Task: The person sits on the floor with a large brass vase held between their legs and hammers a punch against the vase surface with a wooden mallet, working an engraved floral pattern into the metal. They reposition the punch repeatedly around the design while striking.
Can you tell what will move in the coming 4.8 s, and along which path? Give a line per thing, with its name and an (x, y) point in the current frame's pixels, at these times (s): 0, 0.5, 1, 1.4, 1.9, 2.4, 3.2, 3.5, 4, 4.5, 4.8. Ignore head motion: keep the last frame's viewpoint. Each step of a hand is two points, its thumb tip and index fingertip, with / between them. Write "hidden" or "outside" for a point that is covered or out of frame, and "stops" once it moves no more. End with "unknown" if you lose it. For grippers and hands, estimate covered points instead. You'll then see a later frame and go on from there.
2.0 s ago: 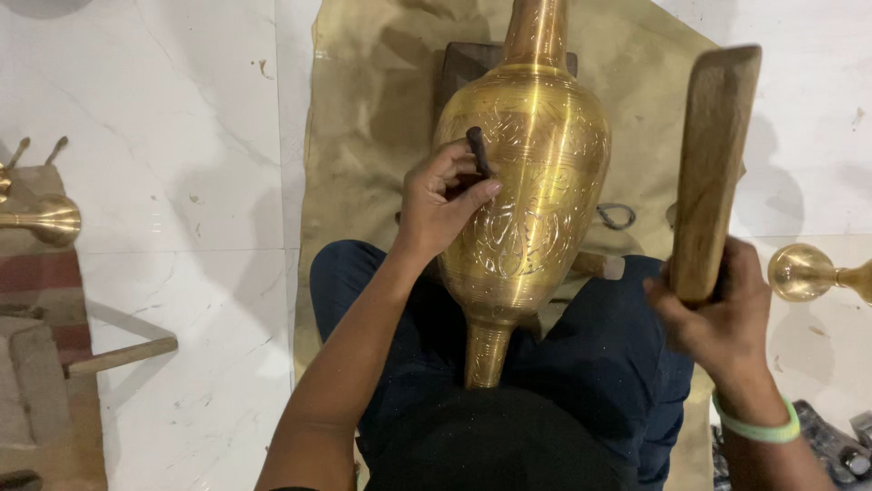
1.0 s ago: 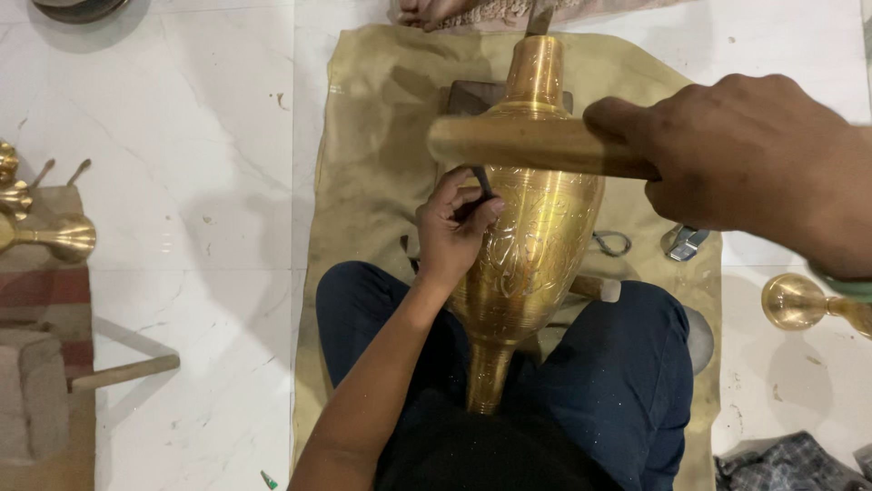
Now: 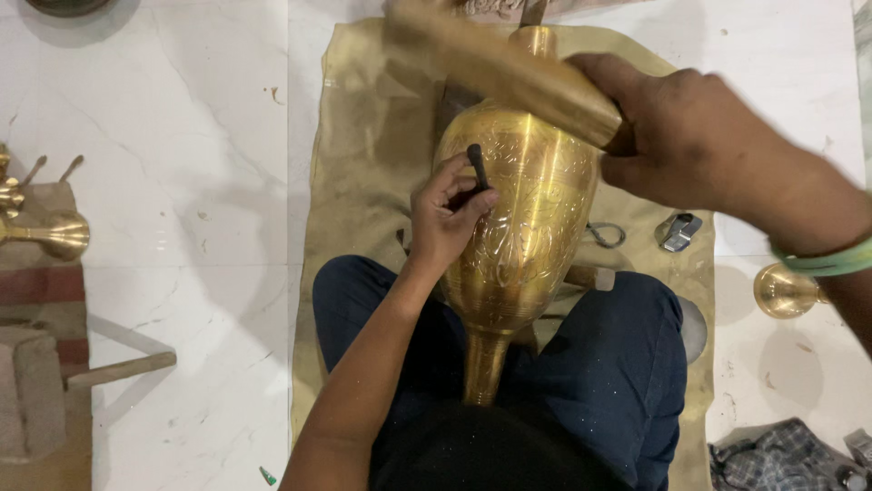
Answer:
wooden mallet stick: (538, 90) (525, 94) (537, 98) (568, 144) (588, 141) (632, 125) (603, 190) (585, 196) (608, 197) (627, 190) (609, 201)
dark metal punch: (480, 170) (480, 174) (482, 174) (484, 173) (487, 171) (490, 174) (466, 159) (497, 177) stops
left hand: (499, 189)/(481, 148) (500, 196)/(485, 152) (500, 197)/(488, 154) (502, 194)/(490, 149) (503, 193)/(492, 149) (502, 197)/(495, 151) (489, 180)/(481, 134) (508, 204)/(504, 169) (504, 204)/(506, 161) (505, 204)/(510, 170) (504, 204)/(513, 162)
right hand: (592, 153)/(558, 65) (592, 172)/(569, 93) (589, 176)/(578, 87) (636, 180)/(601, 116) (667, 194)/(639, 125) (626, 207)/(644, 108) (629, 250)/(642, 182) (622, 263)/(634, 201) (662, 278)/(666, 211) (625, 278)/(673, 186) (643, 299)/(663, 207)

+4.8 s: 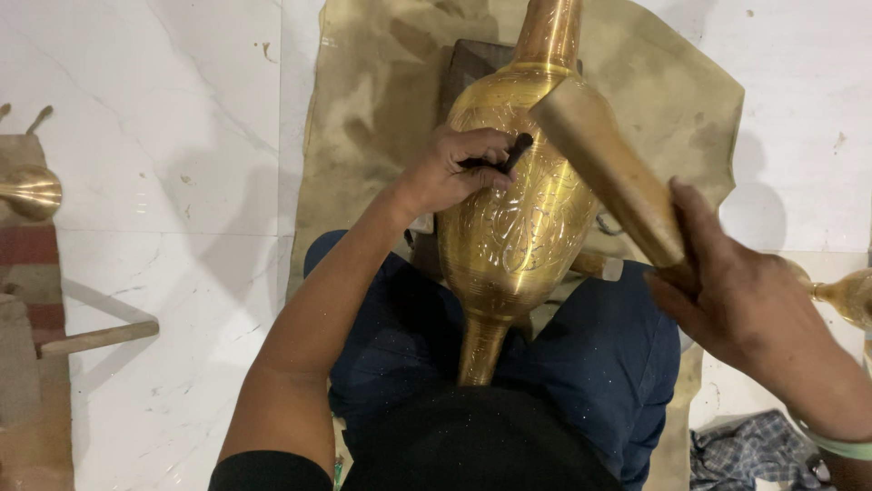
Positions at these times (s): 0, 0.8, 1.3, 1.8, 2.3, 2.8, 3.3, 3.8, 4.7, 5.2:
wooden mallet stick: (624, 188) (663, 184) (627, 200) (631, 196) (639, 205) (711, 189) (690, 201) (714, 187) (713, 160) (662, 154)
dark metal punch: (515, 155) (517, 158) (516, 157) (512, 138) (565, 162) (568, 160) (564, 160) (561, 156) (554, 148) (551, 145)
left hand: (514, 185)/(528, 140) (519, 181)/(541, 141) (521, 180)/(542, 143) (521, 167)/(533, 133) (548, 189)/(575, 148) (546, 190)/(569, 155) (543, 188)/(568, 151) (543, 188)/(565, 149) (542, 182)/(563, 144) (545, 176)/(562, 138)
right hand: (650, 291)/(681, 197) (636, 276)/(706, 182) (638, 289)/(688, 202) (644, 284)/(684, 199) (639, 288)/(676, 219) (671, 270)/(720, 203) (667, 291)/(703, 213) (677, 283)/(732, 205) (684, 260)/(732, 166) (676, 236)/(715, 145)

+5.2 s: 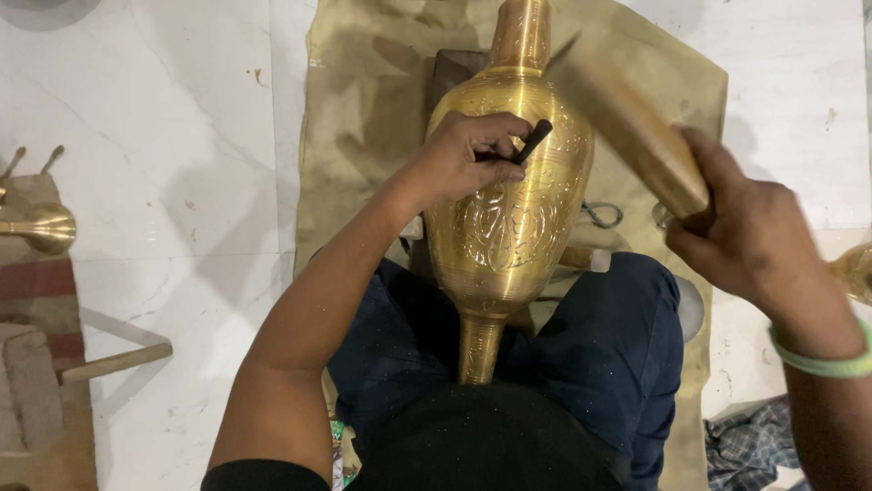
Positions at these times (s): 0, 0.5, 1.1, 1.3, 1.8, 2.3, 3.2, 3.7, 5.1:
wooden mallet stick: (643, 143) (600, 133) (592, 115) (591, 111) (608, 75) (581, 107) (584, 108) (572, 105) (610, 68)
dark metal punch: (531, 143) (524, 145) (520, 135) (522, 137) (518, 136) (516, 134) (507, 135) stops
left hand: (528, 175)/(541, 136) (526, 171)/(536, 129) (525, 166)/(529, 120) (523, 169)/(527, 124) (522, 167)/(526, 121) (522, 162)/(525, 115) (521, 158)/(518, 108) (518, 152)/(515, 108) (517, 163)/(518, 115)
right hand: (665, 223)/(694, 130) (662, 214)/(650, 119) (640, 189)/(628, 100) (636, 181)/(626, 99) (628, 162)/(640, 71) (642, 177)/(620, 89) (655, 171)/(621, 81) (652, 168)/(616, 88) (617, 173)/(647, 67)

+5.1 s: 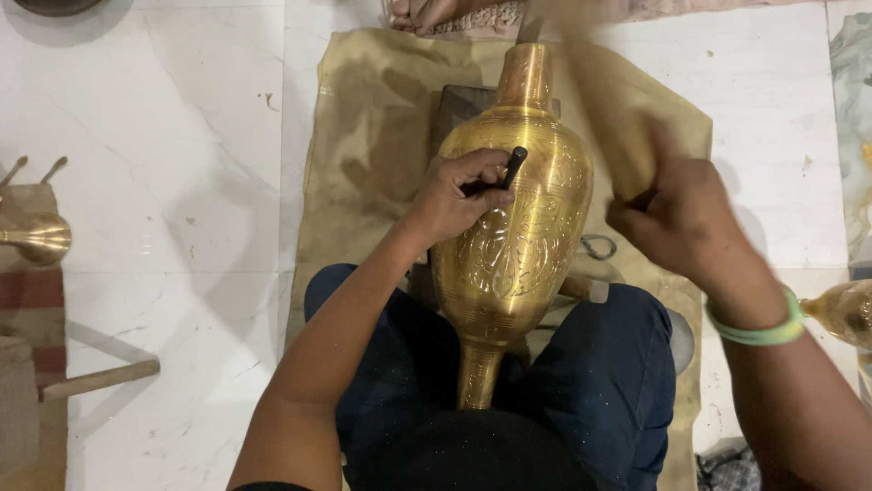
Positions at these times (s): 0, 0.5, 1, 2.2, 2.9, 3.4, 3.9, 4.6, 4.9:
wooden mallet stick: (608, 116) (576, 159) (666, 150) (734, 191) (684, 199) (599, 220) (638, 224) (624, 234) (614, 242)
dark metal punch: (511, 170) (514, 176) (515, 177) (515, 184) (510, 185) (510, 185) (508, 185) (497, 186) (475, 153)
left hand: (520, 197)/(522, 153) (519, 201)/(523, 157) (518, 204)/(527, 162) (515, 210)/(526, 170) (513, 209)/(529, 171) (510, 206)/(525, 170) (507, 206)/(524, 177) (499, 205)/(518, 174) (494, 178)/(491, 144)
right hand: (613, 211)/(642, 117) (632, 233)/(620, 162) (633, 235)/(676, 157) (634, 267)/(707, 203) (629, 284)/(704, 213) (618, 306)/(649, 230) (618, 298)/(670, 227) (610, 300)/(667, 214) (623, 316)/(652, 244)

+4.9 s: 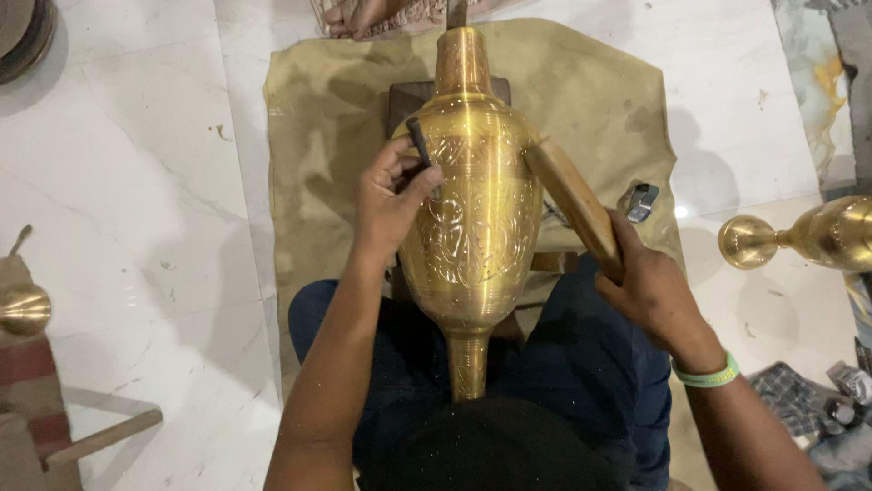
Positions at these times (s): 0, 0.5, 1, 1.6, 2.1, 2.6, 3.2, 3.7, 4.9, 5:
wooden mallet stick: (579, 209) (612, 217) (609, 85) (537, 124) (532, 101) (554, 75) (580, 94) (572, 119) (568, 127) (645, 93)
dark metal punch: (421, 146) (496, 162) (490, 164) (489, 162) (492, 162) (498, 163) (506, 168) (509, 169) (518, 170) (520, 170)
left hand: (445, 167)/(436, 134) (509, 178)/(493, 146) (505, 179)/(485, 145) (502, 179)/(486, 143) (505, 180)/(490, 146) (508, 184)/(494, 149) (517, 185)/(503, 151) (515, 190)/(507, 153) (522, 193)/(519, 155) (522, 195)/(518, 155)
right hand: (600, 279)/(615, 204) (586, 282)/(622, 236) (606, 169)/(623, 78) (613, 177)/(590, 107) (614, 166)/(588, 88) (611, 171)/(603, 79) (601, 176)/(609, 82) (615, 198)/(603, 117) (625, 205)/(616, 131) (613, 179)/(645, 100)

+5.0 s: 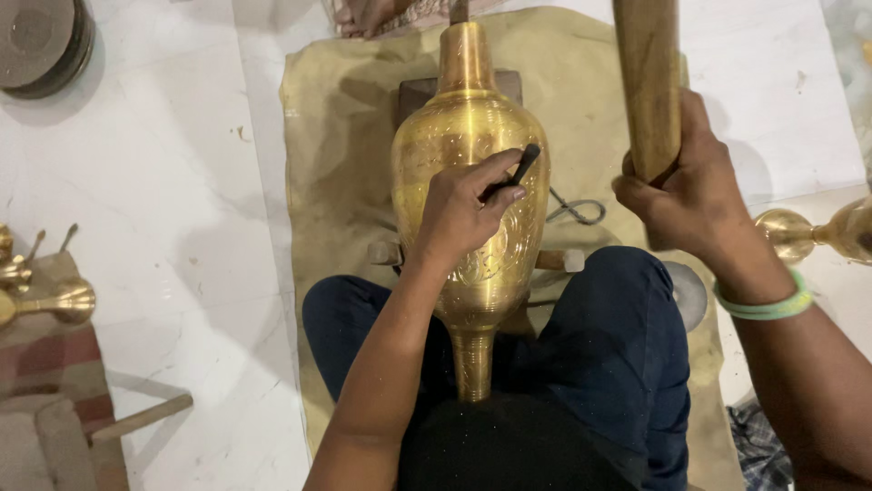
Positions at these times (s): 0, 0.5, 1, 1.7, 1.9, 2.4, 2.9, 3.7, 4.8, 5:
wooden mallet stick: (649, 85) (604, 137) (577, 142) (588, 143) (574, 152) (573, 157) (583, 194) (589, 130) (585, 183) (590, 171)
dark metal punch: (522, 166) (523, 168) (524, 170) (524, 172) (525, 173) (523, 174) (482, 161) (509, 176) (514, 180) (516, 180)
left hand: (524, 192)/(520, 152) (524, 193)/(521, 152) (525, 197)/(523, 156) (524, 200)/(527, 158) (524, 198)/(525, 157) (523, 200)/(526, 159) (495, 190)/(491, 145) (509, 203)/(507, 167) (508, 205)/(514, 166) (506, 208)/(515, 170)
right hand: (617, 175)/(650, 92) (623, 223)/(619, 139) (634, 226)/(619, 149) (628, 234)/(628, 156) (625, 238)/(617, 167) (623, 246)/(618, 178) (602, 271)/(622, 204) (621, 221)/(637, 145) (621, 261)/(621, 185) (615, 265)/(626, 192)

